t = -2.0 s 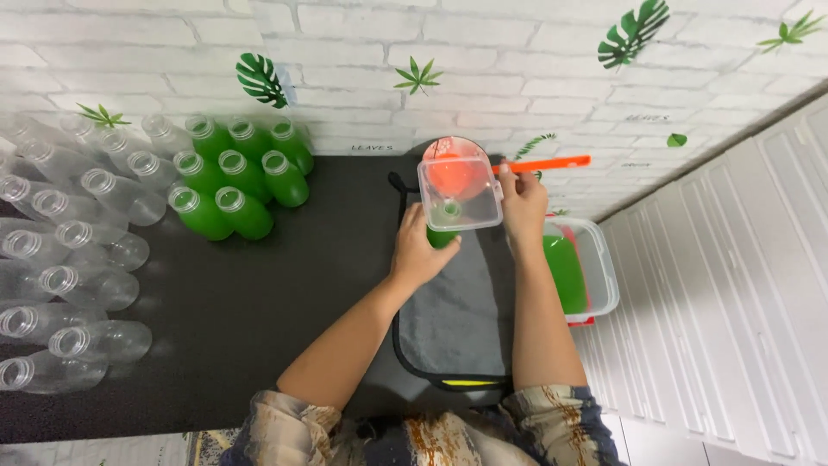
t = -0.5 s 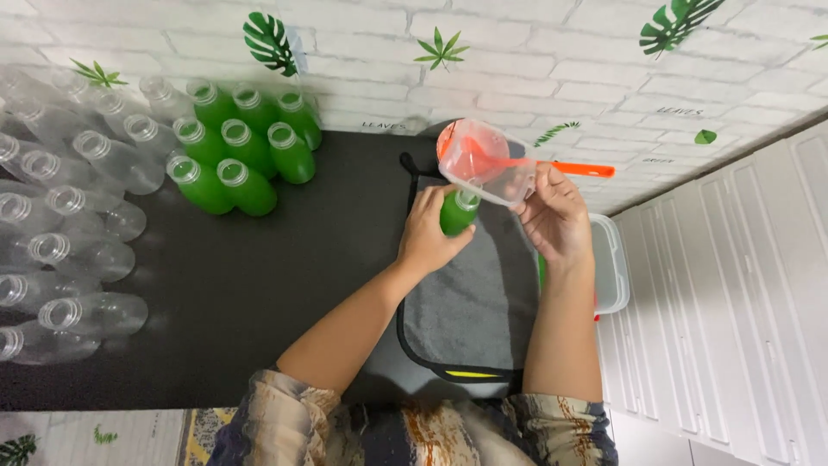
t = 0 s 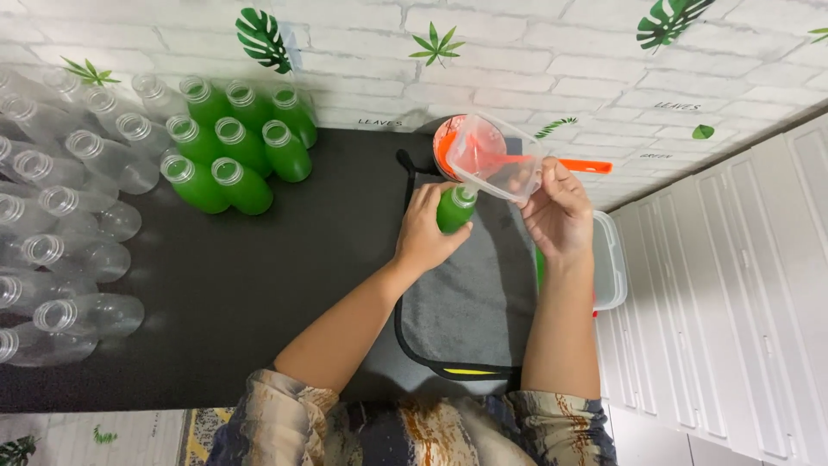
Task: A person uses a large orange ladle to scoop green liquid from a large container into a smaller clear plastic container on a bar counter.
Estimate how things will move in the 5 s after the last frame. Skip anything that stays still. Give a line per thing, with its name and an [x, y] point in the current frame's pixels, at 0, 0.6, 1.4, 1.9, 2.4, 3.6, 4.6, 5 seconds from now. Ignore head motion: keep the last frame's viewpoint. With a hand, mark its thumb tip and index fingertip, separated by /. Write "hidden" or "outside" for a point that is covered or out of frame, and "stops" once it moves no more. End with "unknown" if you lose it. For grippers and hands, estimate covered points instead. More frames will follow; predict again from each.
clear square plastic funnel: [494, 158] [493, 158] [488, 163] [509, 154] [480, 145] stops
bottle of green liquid: [454, 208] [455, 208] [454, 209] [454, 208] [456, 208] [414, 203] [285, 212] [283, 210]
left hand: [468, 226]/[457, 190] [468, 226]/[457, 190] [466, 226]/[455, 192] [468, 226]/[455, 190] [470, 225]/[457, 190] [431, 219]/[406, 186] [323, 224]/[264, 197] [311, 226]/[278, 226]
right hand: [551, 169]/[544, 176] [548, 170]/[542, 177] [546, 177]/[539, 184] [568, 168]/[556, 174] [514, 156]/[501, 167] [443, 174]/[446, 187] [351, 230]/[350, 205] [327, 216]/[334, 184]

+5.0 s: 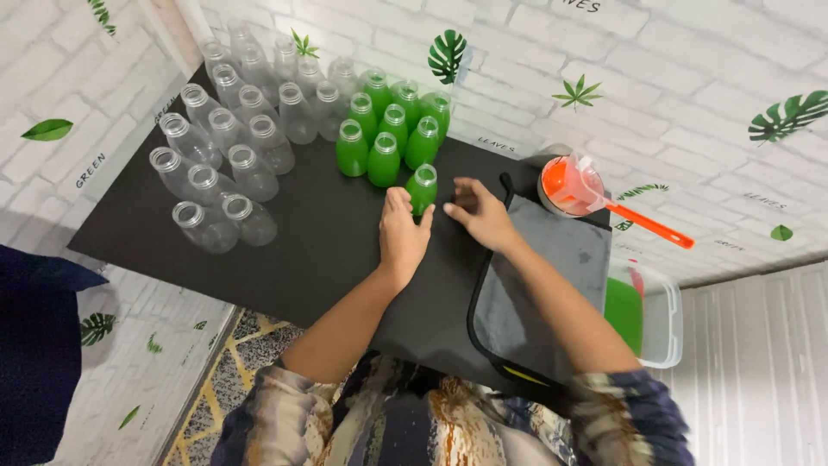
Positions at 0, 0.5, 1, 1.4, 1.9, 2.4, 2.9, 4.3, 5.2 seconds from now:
bottle of green liquid: [422, 188] [414, 176] stops
clear plastic bottle: [330, 111] [330, 111] [330, 111] [330, 111] [330, 111] [330, 111] [315, 139] [504, 221] [554, 262]
left hand: [431, 209]/[407, 200] [417, 199]/[405, 198] [415, 195]/[404, 193] [415, 201]/[404, 193] [401, 209]/[387, 198] [337, 189]/[318, 168] [330, 170]/[297, 147] [513, 241]/[499, 205] [564, 283]/[559, 244]
right hand: [446, 205]/[456, 183] [452, 135]/[449, 127] [449, 134]/[454, 125] [440, 145]/[446, 128] [401, 147]/[404, 131] [323, 114]/[323, 100] [314, 130]/[318, 129] [524, 229]/[516, 195] [602, 201]/[594, 211]

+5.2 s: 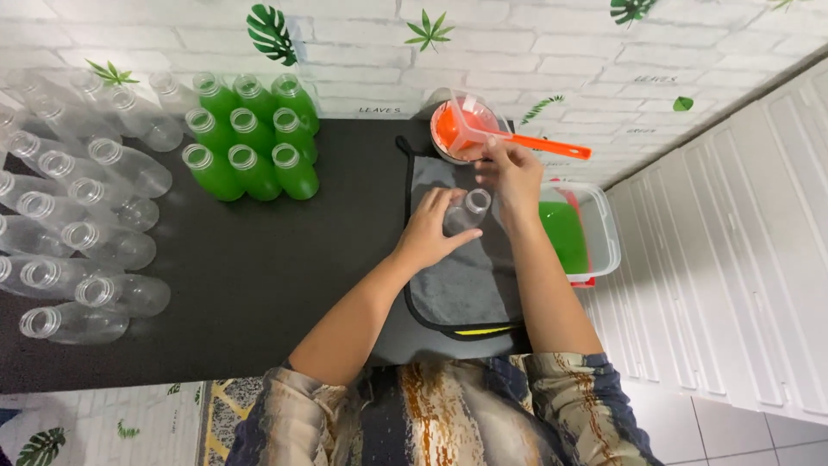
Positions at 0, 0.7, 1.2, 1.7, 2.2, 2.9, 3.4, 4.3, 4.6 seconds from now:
clear square plastic funnel: [474, 126] [526, 151] [487, 182] [489, 191] [488, 197] [485, 199] [488, 202] [517, 189] [519, 201]
large orange ladle: [511, 138] [511, 138] [511, 138] [511, 138] [513, 144] [592, 173] [623, 219] [558, 235] [564, 230]
clear plastic bottle: [466, 214] [466, 213] [466, 217] [465, 219] [464, 225] [462, 226] [464, 227] [492, 217] [493, 226]
left hand: [478, 234]/[464, 195] [481, 237]/[461, 200] [480, 236]/[460, 201] [478, 238]/[458, 205] [475, 246]/[460, 196] [479, 250]/[461, 203] [476, 247]/[465, 198] [512, 233]/[490, 187] [510, 240]/[495, 196]
right hand: [491, 137]/[489, 148] [565, 187]/[556, 193] [529, 206]/[520, 212] [565, 169]/[544, 174] [534, 141]/[523, 136] [626, 181]/[611, 176] [648, 219]/[632, 221] [555, 229]/[559, 237] [556, 228]/[557, 227]

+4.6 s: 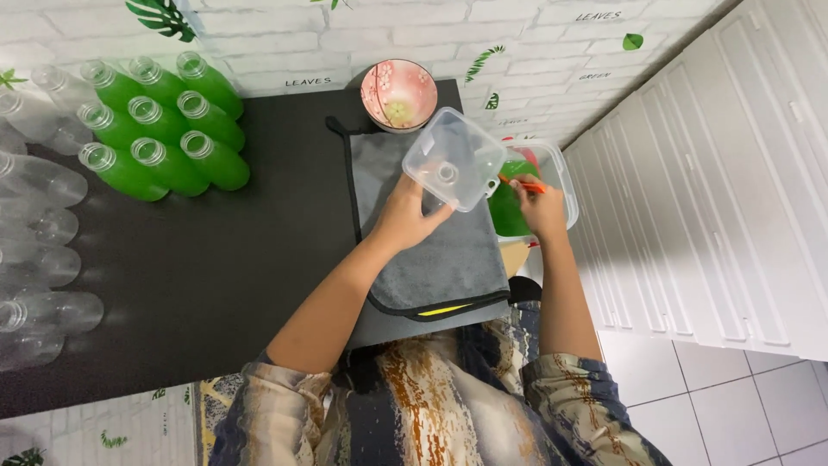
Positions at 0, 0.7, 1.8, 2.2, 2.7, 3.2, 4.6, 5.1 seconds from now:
large orange ladle: [520, 185] [522, 183] [521, 189] [526, 181] [522, 184] [526, 184] [509, 163] [511, 164]
left hand: [455, 203]/[435, 158] [455, 212]/[440, 169] [457, 214]/[436, 164] [467, 215]/[435, 166] [451, 213]/[432, 162] [458, 216]/[434, 170] stops
right hand: [511, 183]/[513, 183] [511, 181]/[513, 182] [510, 185]/[520, 197] [516, 179]/[517, 182] [509, 183]/[517, 194] [510, 182]/[513, 181] [489, 175]/[499, 177] [491, 174]/[499, 180]

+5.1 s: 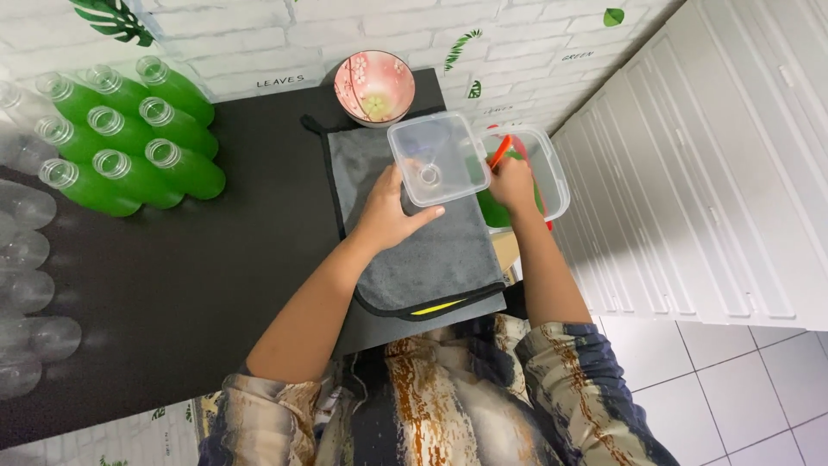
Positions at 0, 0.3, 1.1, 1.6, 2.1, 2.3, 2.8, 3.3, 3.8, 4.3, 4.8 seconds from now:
large orange ladle: [497, 155] [503, 155] [500, 166] [504, 159] [509, 161] [524, 161] [534, 160] stops
right hand: [478, 167]/[486, 172] [487, 154]/[492, 157] [483, 169]/[502, 180] [487, 163]/[491, 163] [506, 141]/[509, 163] [536, 135]/[525, 162] [565, 134]/[533, 157] [566, 133]/[533, 156] [568, 135]/[533, 155] stops

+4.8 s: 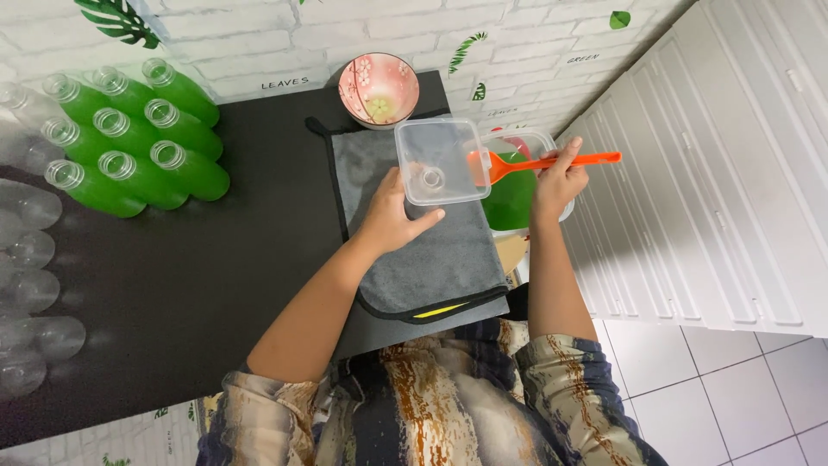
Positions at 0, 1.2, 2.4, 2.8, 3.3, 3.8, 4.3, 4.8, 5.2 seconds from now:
large orange ladle: [542, 163] [568, 141] [534, 173] [542, 172] [536, 174] [542, 172] [543, 171] [535, 168] [524, 177]
right hand: [577, 139]/[539, 159] [625, 96]/[575, 135] [584, 150]/[544, 158] [552, 161]/[550, 161] [552, 161]/[544, 162] [566, 163]/[553, 163] [573, 162]/[558, 160] [560, 163]/[552, 157] [546, 196]/[544, 183]

